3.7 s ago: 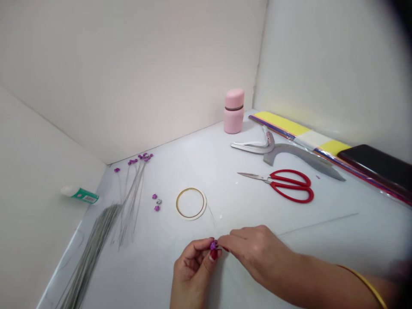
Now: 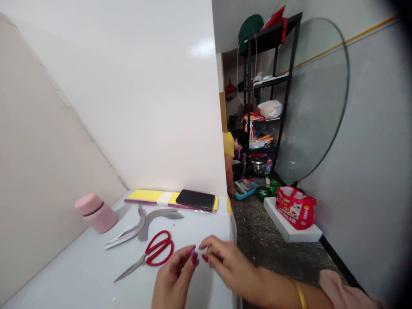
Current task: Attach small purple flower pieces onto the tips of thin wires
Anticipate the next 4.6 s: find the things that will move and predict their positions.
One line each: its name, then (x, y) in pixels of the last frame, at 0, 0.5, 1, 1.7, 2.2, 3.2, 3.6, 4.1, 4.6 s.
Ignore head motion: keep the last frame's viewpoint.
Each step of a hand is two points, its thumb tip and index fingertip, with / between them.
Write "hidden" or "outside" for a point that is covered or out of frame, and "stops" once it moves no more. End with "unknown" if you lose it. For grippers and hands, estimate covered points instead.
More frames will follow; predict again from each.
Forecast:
thin wire with purple flower tip: (194, 254) (213, 234) (226, 218) (228, 227) stops
left hand: (197, 258)/(195, 252) (215, 235)/(215, 230) (226, 220)/(228, 215) (224, 222)/(228, 229) (226, 225)/(230, 231) (226, 226)/(230, 226) stops
right hand: (202, 258)/(197, 254) (223, 236)/(218, 240) (237, 220)/(231, 220) (245, 223)/(246, 224) (241, 227)/(238, 231) (239, 227)/(235, 231) stops

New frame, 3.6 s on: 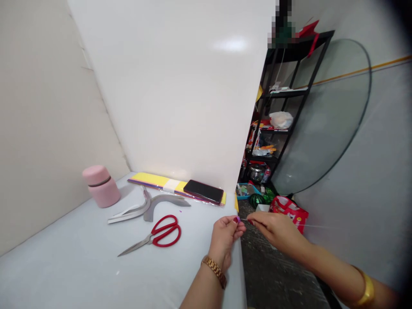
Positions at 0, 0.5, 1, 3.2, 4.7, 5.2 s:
thin wire with purple flower tip: (239, 220) (239, 220) (239, 220) (221, 223) outside outside
left hand: (237, 215)/(240, 217) (238, 217)/(241, 219) (238, 216)/(241, 218) (218, 218)/(219, 219) outside outside
right hand: (253, 220)/(247, 224) (252, 221)/(246, 224) (252, 222)/(246, 225) (228, 220)/(225, 223) outside outside

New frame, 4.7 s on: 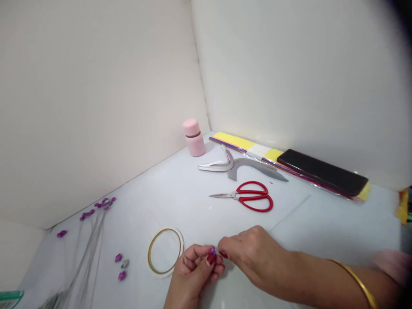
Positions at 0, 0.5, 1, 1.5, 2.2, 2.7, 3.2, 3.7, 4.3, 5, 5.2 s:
left hand: (216, 255)/(213, 255) (221, 258)/(216, 262) (221, 258)/(217, 263) (222, 257)/(218, 264) (221, 257)/(218, 265) (224, 257)/(220, 266) (217, 250)/(214, 248) (218, 252)/(214, 252) (221, 255)/(218, 262) (214, 249)/(207, 234) (220, 255)/(212, 241)
right hand: (233, 257)/(231, 264) (238, 265)/(231, 268) (238, 265)/(229, 271) (237, 266)/(230, 272) (236, 266)/(227, 269) (237, 268)/(230, 272) (225, 255)/(224, 251) (236, 260)/(230, 265) (235, 264)/(229, 267) (228, 242)/(226, 254) (226, 247)/(218, 257)

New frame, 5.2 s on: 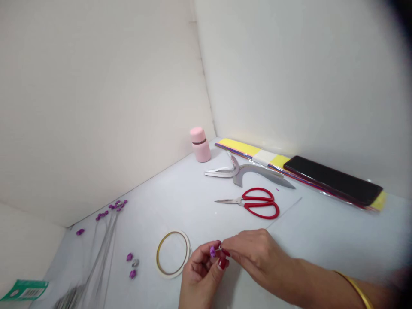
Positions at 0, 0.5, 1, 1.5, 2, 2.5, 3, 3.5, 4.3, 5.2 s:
thin wire with purple flower tip: (214, 251) (203, 265) (183, 253) (175, 248) (179, 239) (181, 240) (183, 239) (183, 248) (182, 243) (176, 246)
left hand: (225, 257)/(218, 244) (212, 263)/(211, 265) (195, 251)/(193, 257) (187, 247)/(187, 253) (189, 242)/(189, 250) (190, 242)/(189, 250) (192, 244)/(179, 239) (187, 250)/(181, 248) (181, 250)/(180, 236) (178, 252)/(175, 246)
right hand: (231, 250)/(224, 260) (231, 263)/(222, 274) (206, 262)/(207, 270) (196, 259)/(200, 267) (200, 258)/(201, 265) (202, 258)/(203, 266) (202, 261)/(204, 269) (200, 268)/(205, 277) (183, 243)/(181, 246) (178, 242)/(175, 245)

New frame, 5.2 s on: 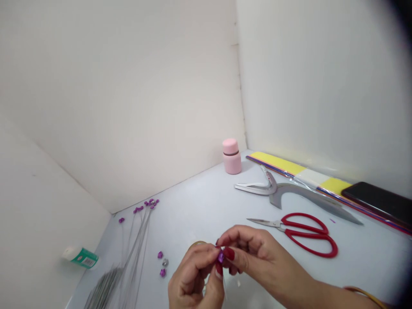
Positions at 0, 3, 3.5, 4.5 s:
thin wire with purple flower tip: (221, 257) (215, 248) (206, 233) (212, 244)
left hand: (226, 264)/(222, 256) (220, 248)/(218, 254) (216, 245)/(212, 240) (221, 250)/(220, 259)
right hand: (224, 254)/(218, 255) (228, 244)/(221, 248) (222, 261)/(225, 267) (226, 270)/(226, 276)

